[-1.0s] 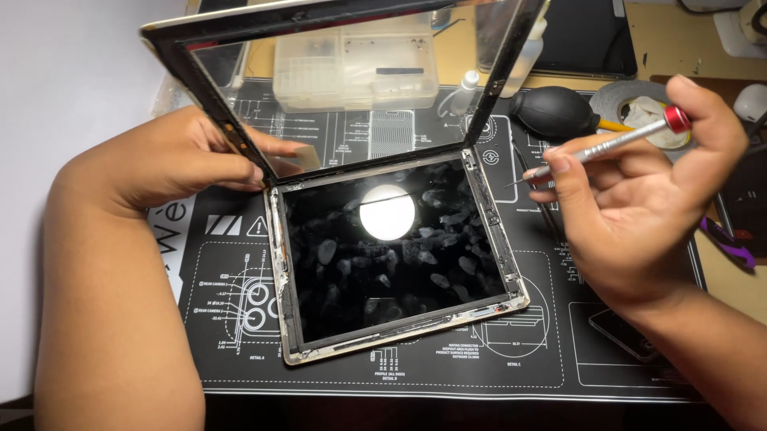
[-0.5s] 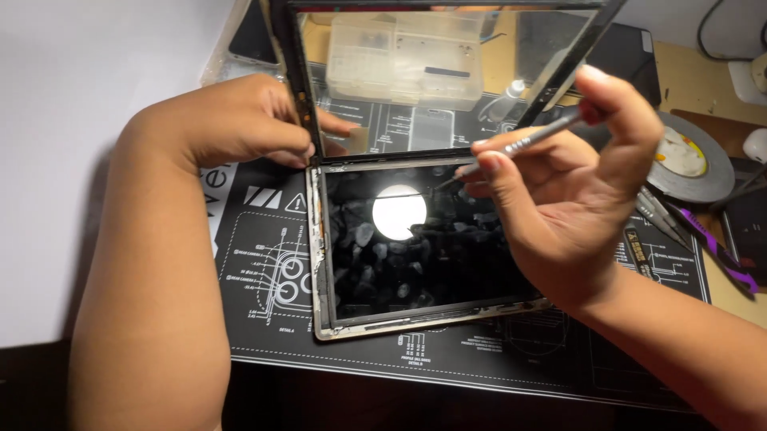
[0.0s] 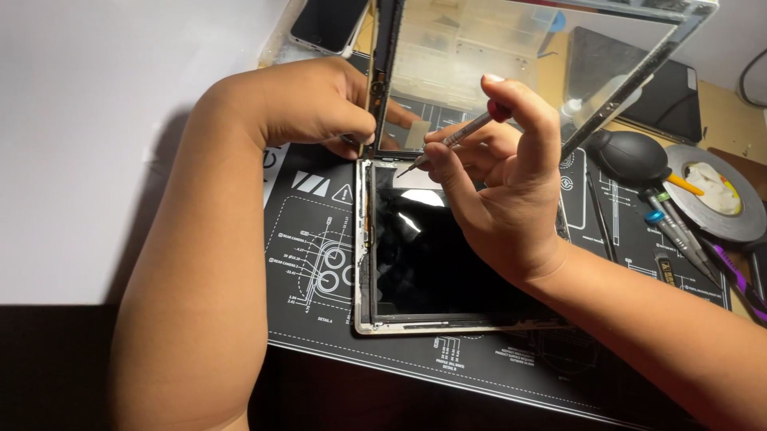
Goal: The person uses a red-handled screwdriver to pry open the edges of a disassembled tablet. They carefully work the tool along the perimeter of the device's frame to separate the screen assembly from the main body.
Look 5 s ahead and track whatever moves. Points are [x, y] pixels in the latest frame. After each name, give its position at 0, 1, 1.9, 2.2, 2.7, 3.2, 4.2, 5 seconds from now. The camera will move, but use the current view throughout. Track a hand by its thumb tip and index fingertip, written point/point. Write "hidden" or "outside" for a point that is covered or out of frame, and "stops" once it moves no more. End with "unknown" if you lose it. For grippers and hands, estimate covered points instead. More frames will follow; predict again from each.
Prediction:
red-capped precision screwdriver: [455, 136] [418, 122] [409, 122] [411, 118] [410, 118] [399, 123] [396, 109] [400, 114]
left hand: [362, 135]/[390, 156] [372, 132]/[385, 145] [369, 134]/[370, 138] [404, 132]/[381, 141] [367, 132]/[380, 144] [372, 135]/[364, 135] [385, 140]/[356, 128] [368, 133]/[363, 137]
right hand: [433, 148]/[490, 86] [400, 134]/[440, 78] [390, 135]/[428, 80] [391, 133]/[428, 78] [390, 133]/[427, 76] [383, 142]/[409, 80] [375, 117]/[388, 72] [399, 110]/[400, 76]

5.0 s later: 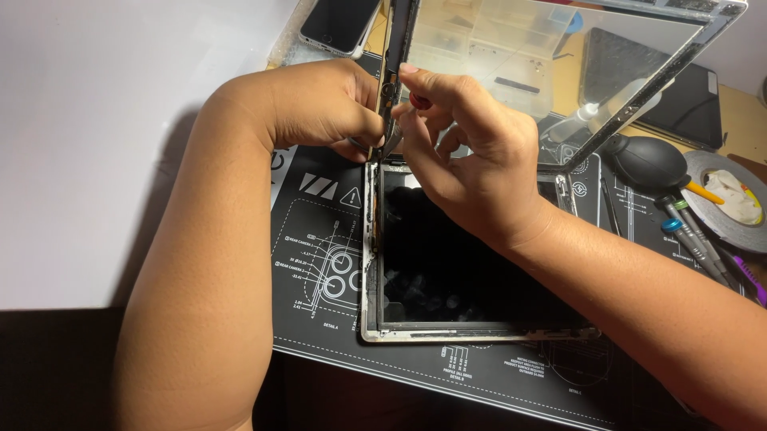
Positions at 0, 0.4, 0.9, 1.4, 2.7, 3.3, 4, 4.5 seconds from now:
red-capped precision screwdriver: [407, 117] [404, 120] [413, 116] [409, 116] [409, 114] [408, 110] [443, 123] [720, 152]
left hand: [374, 136]/[369, 140] [378, 137]/[368, 143] [378, 137]/[373, 146] [375, 138]/[377, 146] [375, 139]/[368, 146] [380, 138]/[359, 140] [380, 137]/[397, 157] [366, 144]/[427, 159]
right hand: [407, 113]/[409, 78] [403, 114]/[406, 79] [404, 114]/[414, 72] [406, 118]/[403, 80] [410, 113]/[406, 77] [399, 111]/[400, 75] [450, 108]/[464, 73] [714, 160]/[732, 87]

